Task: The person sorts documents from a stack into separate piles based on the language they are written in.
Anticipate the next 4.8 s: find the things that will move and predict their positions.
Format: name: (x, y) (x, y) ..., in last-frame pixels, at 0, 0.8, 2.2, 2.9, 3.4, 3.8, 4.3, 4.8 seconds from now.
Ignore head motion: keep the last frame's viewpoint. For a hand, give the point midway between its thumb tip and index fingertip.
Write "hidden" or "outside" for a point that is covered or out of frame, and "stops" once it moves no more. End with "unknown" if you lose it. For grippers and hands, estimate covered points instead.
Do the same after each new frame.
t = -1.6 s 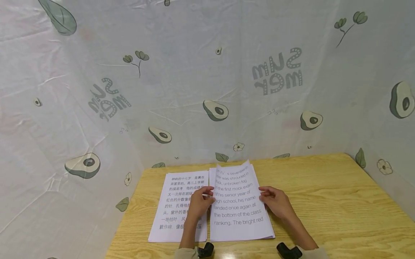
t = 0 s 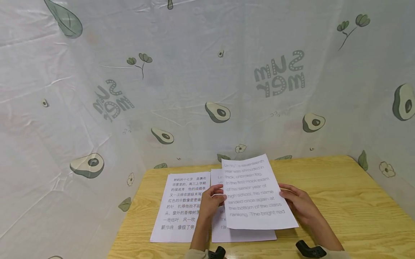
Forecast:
sheet with English text: (255, 191) (276, 194) (301, 197) (299, 199) stops
left hand: (229, 191) (250, 191) (273, 191) (272, 191) (256, 190) (239, 191) (219, 190) (211, 191)
right hand: (280, 187) (302, 189) unknown

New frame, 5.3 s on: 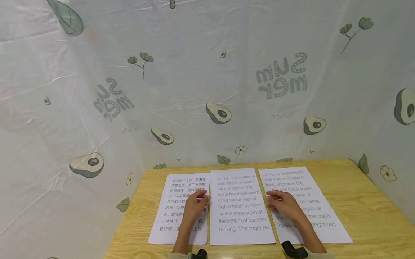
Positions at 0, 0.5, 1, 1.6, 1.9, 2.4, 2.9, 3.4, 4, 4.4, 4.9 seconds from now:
sheet with English text: (239, 204) (239, 204) (240, 204) (239, 204) (239, 204) (239, 203) (239, 196) (239, 195) (248, 197) (263, 198) (280, 199)
left hand: (213, 194) (214, 196) (216, 199) (218, 197) (219, 197) (217, 197) (215, 193) (214, 192) (224, 193) (238, 195) (253, 194)
right hand: (271, 196) (268, 198) (267, 200) (264, 199) (263, 199) (265, 197) (267, 193) (267, 192) (276, 192) (291, 192) (307, 193)

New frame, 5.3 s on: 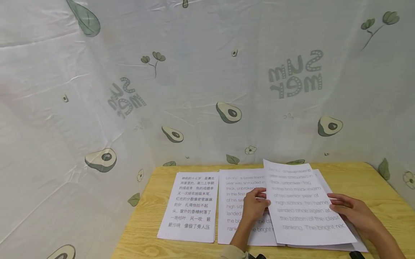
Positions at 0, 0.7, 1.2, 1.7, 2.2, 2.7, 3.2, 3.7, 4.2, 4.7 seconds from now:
sheet with English text: (302, 201) (314, 204) (314, 205) (309, 207) stops
left hand: (273, 196) (284, 198) (285, 198) (281, 194) (260, 190) (239, 189) (224, 191) (222, 192) (223, 195) (224, 198)
right hand: (330, 199) (344, 201) (344, 202) (347, 199) (328, 197) (304, 194) (288, 196) (280, 199) (279, 200) (277, 202)

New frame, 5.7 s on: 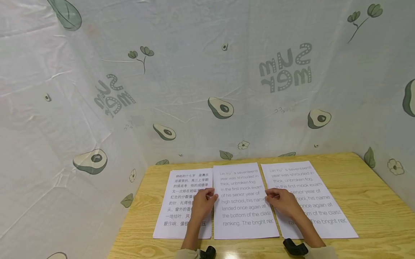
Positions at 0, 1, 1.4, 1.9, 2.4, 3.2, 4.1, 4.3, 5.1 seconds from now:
sheet with English text: (243, 199) (243, 191) (243, 187) (243, 186) (245, 188) (276, 193) (303, 196) stops
left hand: (220, 192) (219, 188) (218, 185) (217, 184) (219, 185) (249, 188) (274, 189) (275, 190) (257, 188)
right hand: (269, 195) (272, 187) (272, 185) (272, 184) (274, 184) (303, 188) (328, 191) (332, 193) (325, 189)

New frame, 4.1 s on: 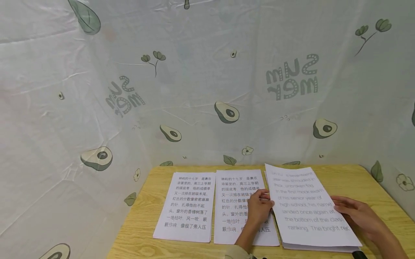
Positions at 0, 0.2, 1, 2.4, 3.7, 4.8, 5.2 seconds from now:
sheet with Chinese text: (244, 205) (244, 205) (244, 205) (244, 205) (246, 204) (245, 200) (245, 195)
left hand: (276, 196) (278, 197) (260, 194) (221, 194) (222, 197) (221, 194) (220, 191)
right hand: (332, 201) (336, 203) (328, 199) (278, 200) (272, 203) (273, 198) (274, 195)

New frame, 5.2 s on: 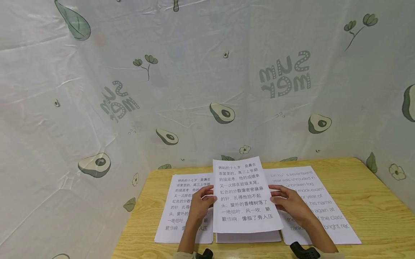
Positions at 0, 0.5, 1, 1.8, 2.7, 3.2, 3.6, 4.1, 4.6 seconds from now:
sheet with Chinese text: (243, 194) (236, 195) (218, 199) (196, 203) (189, 205) stops
left hand: (219, 191) (213, 191) (198, 195) (177, 197) (170, 199) (169, 198) (171, 194) (197, 191) (217, 191)
right hand: (273, 192) (266, 194) (248, 196) (224, 200) (215, 204) (216, 203) (220, 200) (239, 198) (259, 193)

